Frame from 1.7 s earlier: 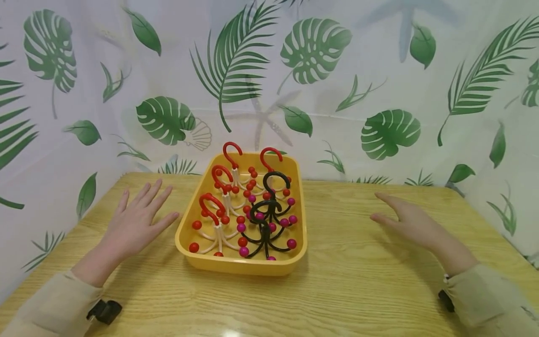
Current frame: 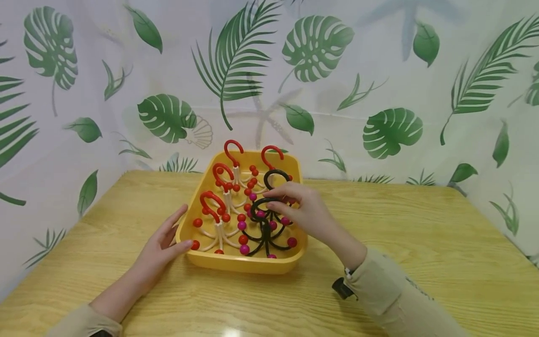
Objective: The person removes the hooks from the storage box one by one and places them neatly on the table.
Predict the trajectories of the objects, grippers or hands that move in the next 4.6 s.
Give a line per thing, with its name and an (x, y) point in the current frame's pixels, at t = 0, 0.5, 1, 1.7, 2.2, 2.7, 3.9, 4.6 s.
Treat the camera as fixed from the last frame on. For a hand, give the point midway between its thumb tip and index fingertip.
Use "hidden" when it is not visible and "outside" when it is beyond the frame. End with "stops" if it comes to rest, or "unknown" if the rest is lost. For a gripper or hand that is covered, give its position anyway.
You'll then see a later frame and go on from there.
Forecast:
black hook with pink ball tips: (266, 228) (265, 227) (266, 217) (296, 194) (336, 182) (340, 180) (324, 173) (321, 176)
right hand: (275, 199) (272, 197) (271, 186) (305, 153) (339, 141) (346, 148) (334, 148) (331, 151)

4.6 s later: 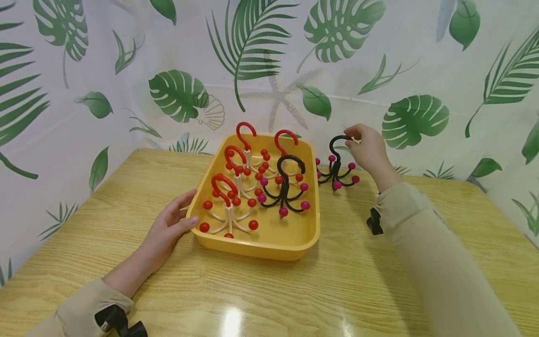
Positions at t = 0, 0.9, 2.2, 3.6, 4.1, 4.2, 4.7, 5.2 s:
black hook with pink ball tips: (285, 188) (285, 188) (285, 187) (293, 174) (324, 171) (331, 170) (367, 169) (391, 169)
right hand: (348, 139) (296, 150) (294, 160) (304, 142) (335, 133) (343, 133) (380, 132) (402, 136)

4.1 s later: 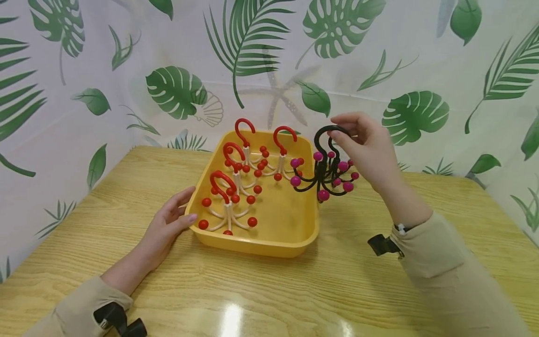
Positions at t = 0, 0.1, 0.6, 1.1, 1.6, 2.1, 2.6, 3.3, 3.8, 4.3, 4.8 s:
black hook with pink ball tips: (323, 168) (330, 168) (366, 167) (391, 167) (392, 168) (389, 171) (385, 172) stops
right hand: (334, 130) (342, 129) (379, 129) (401, 133) (402, 138) (399, 142) (394, 143) (393, 148) (382, 132) (318, 143) (266, 167)

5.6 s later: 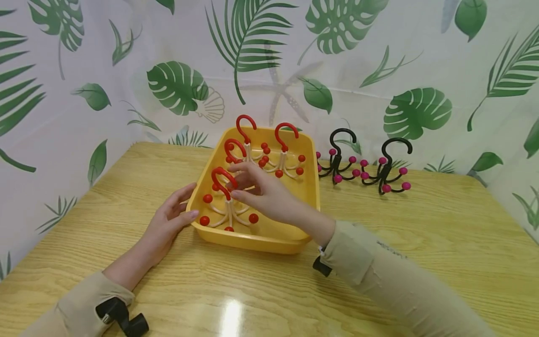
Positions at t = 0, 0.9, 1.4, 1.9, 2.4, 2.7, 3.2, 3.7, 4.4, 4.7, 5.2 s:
red and white hook with red ball tips: (229, 203) (229, 203) (231, 193) (253, 179) (296, 175) (322, 171) (347, 172) (351, 176) (356, 180) (348, 181) (341, 184)
right hand: (241, 182) (238, 187) (242, 173) (268, 153) (313, 147) (337, 145) (359, 146) (361, 151) (364, 154) (357, 156) (350, 161)

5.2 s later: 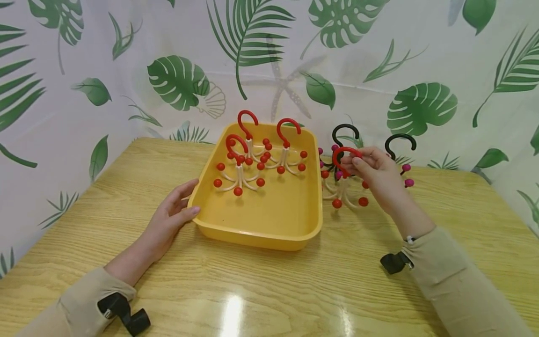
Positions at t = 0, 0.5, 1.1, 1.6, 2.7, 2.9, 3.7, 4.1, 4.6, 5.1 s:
red and white hook with red ball tips: (239, 167) (239, 167) (239, 167) (239, 167) (239, 167) (239, 167) (239, 167) (240, 167) (237, 159) (255, 161)
right hand: (353, 158) (355, 160) (355, 163) (364, 139) (271, 125) (263, 129) (247, 148) (246, 149) (244, 136) (265, 131)

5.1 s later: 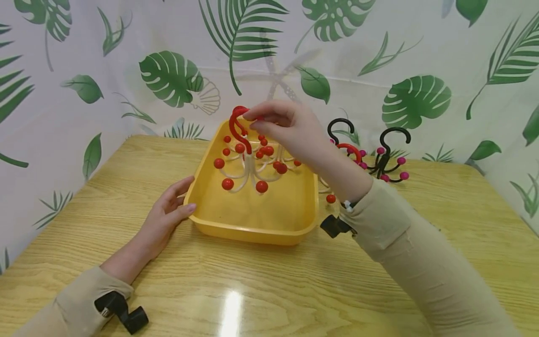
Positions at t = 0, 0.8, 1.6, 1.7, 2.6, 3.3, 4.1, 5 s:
red and white hook with red ball tips: (249, 157) (330, 165) (398, 171) (403, 173) (394, 184) (390, 187) stops
right hand: (259, 127) (345, 131) (415, 129) (418, 131) (404, 154) (401, 158) (406, 155) (348, 114)

